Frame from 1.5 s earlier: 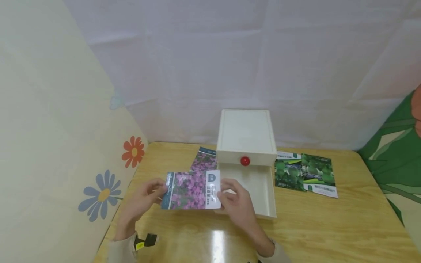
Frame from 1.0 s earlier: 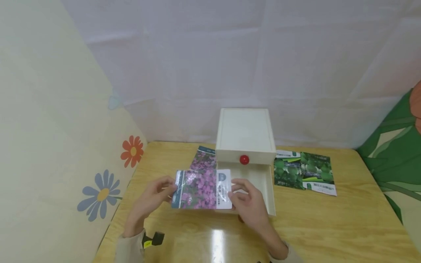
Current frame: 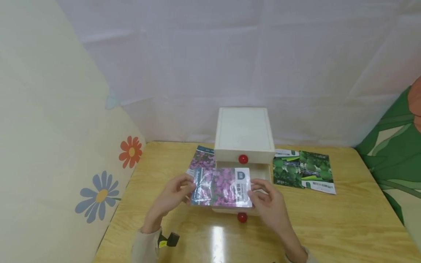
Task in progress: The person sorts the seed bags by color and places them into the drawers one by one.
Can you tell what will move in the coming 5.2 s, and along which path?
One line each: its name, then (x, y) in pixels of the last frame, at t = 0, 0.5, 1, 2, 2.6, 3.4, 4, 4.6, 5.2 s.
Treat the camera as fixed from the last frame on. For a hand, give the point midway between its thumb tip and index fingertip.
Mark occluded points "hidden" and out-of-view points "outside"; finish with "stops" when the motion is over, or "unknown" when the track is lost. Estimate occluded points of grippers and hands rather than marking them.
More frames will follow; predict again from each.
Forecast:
purple flower seed bag: (222, 187) (231, 186) (238, 183) (243, 178) (242, 174) (242, 171) (241, 169) (241, 177) (241, 177)
left hand: (197, 187) (206, 190) (212, 192) (218, 189) (219, 186) (219, 179) (220, 176) (217, 176) (206, 172)
right hand: (251, 189) (261, 188) (268, 191) (271, 186) (272, 183) (271, 178) (270, 174) (270, 174) (267, 182)

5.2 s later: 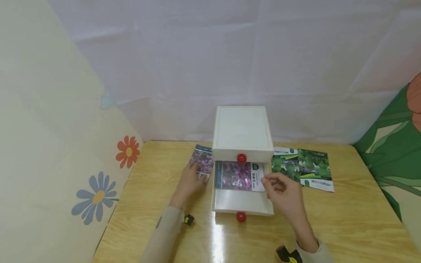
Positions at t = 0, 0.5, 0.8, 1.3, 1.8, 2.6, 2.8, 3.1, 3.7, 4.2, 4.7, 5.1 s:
purple flower seed bag: (201, 161) (201, 163) (200, 166) (197, 170) (191, 175) (183, 186) (182, 188) (180, 189) (178, 191) (177, 193) (175, 193) (171, 193)
left hand: (205, 171) (203, 174) (201, 177) (196, 183) (188, 189) (174, 200) (172, 202) (169, 204) (172, 203) (157, 199) (154, 201) (149, 202)
right hand: (265, 181) (243, 200) (232, 207) (208, 224) (195, 226) (188, 214) (189, 213) (190, 209) (191, 197) (193, 193) stops

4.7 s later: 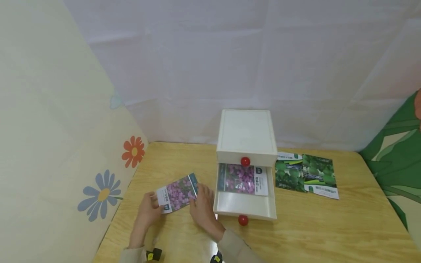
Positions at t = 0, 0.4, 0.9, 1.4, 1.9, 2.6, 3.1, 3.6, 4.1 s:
purple flower seed bag: (178, 194) (174, 194) (169, 196) (165, 195) (162, 194) (163, 193) (172, 192) (191, 192) (208, 190)
left hand: (157, 201) (152, 202) (148, 202) (143, 200) (140, 197) (141, 195) (149, 195) (167, 193) (183, 192)
right hand: (195, 193) (193, 193) (192, 195) (186, 196) (183, 194) (185, 191) (198, 191) (219, 192) (237, 191)

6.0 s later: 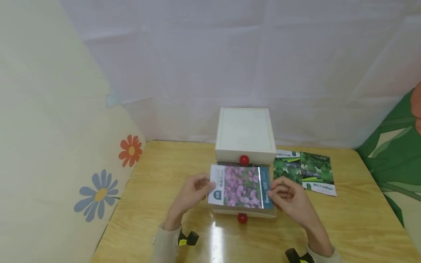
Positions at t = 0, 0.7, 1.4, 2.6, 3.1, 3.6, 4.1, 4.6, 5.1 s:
left hand: (217, 187) (216, 184) (217, 190) (219, 195) (218, 187) (214, 164) (219, 150) stops
right hand: (273, 194) (273, 194) (271, 199) (269, 201) (263, 206) (253, 234) (243, 234) (240, 229) (240, 226)

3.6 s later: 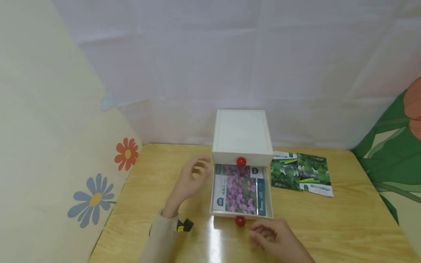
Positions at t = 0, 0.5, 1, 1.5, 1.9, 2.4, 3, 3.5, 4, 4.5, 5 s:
white drawer with red knob: (241, 216) (241, 216) (242, 215) (241, 215) (242, 215) (241, 215) (241, 212) (241, 210) (240, 210) (242, 209) (241, 206)
left hand: (212, 166) (216, 152) stops
right hand: (251, 236) (241, 237) (238, 232) (238, 229) (238, 229) (239, 228) (238, 226) (238, 222) (242, 218) (248, 215) (247, 211)

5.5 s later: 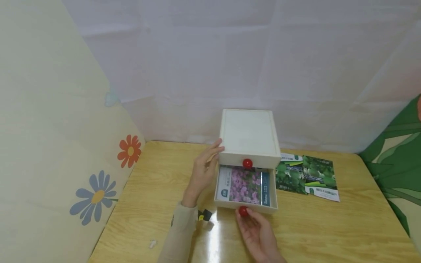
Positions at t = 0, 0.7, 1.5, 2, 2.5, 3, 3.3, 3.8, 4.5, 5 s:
white drawer with red knob: (245, 206) (246, 202) (246, 195) (247, 193) (247, 191) (246, 188) (246, 185) (246, 181) (246, 177) (246, 174)
right hand: (249, 210) (250, 205) (251, 197) (251, 196) (250, 194) (250, 190) (250, 187) (250, 183) (250, 178) (249, 175)

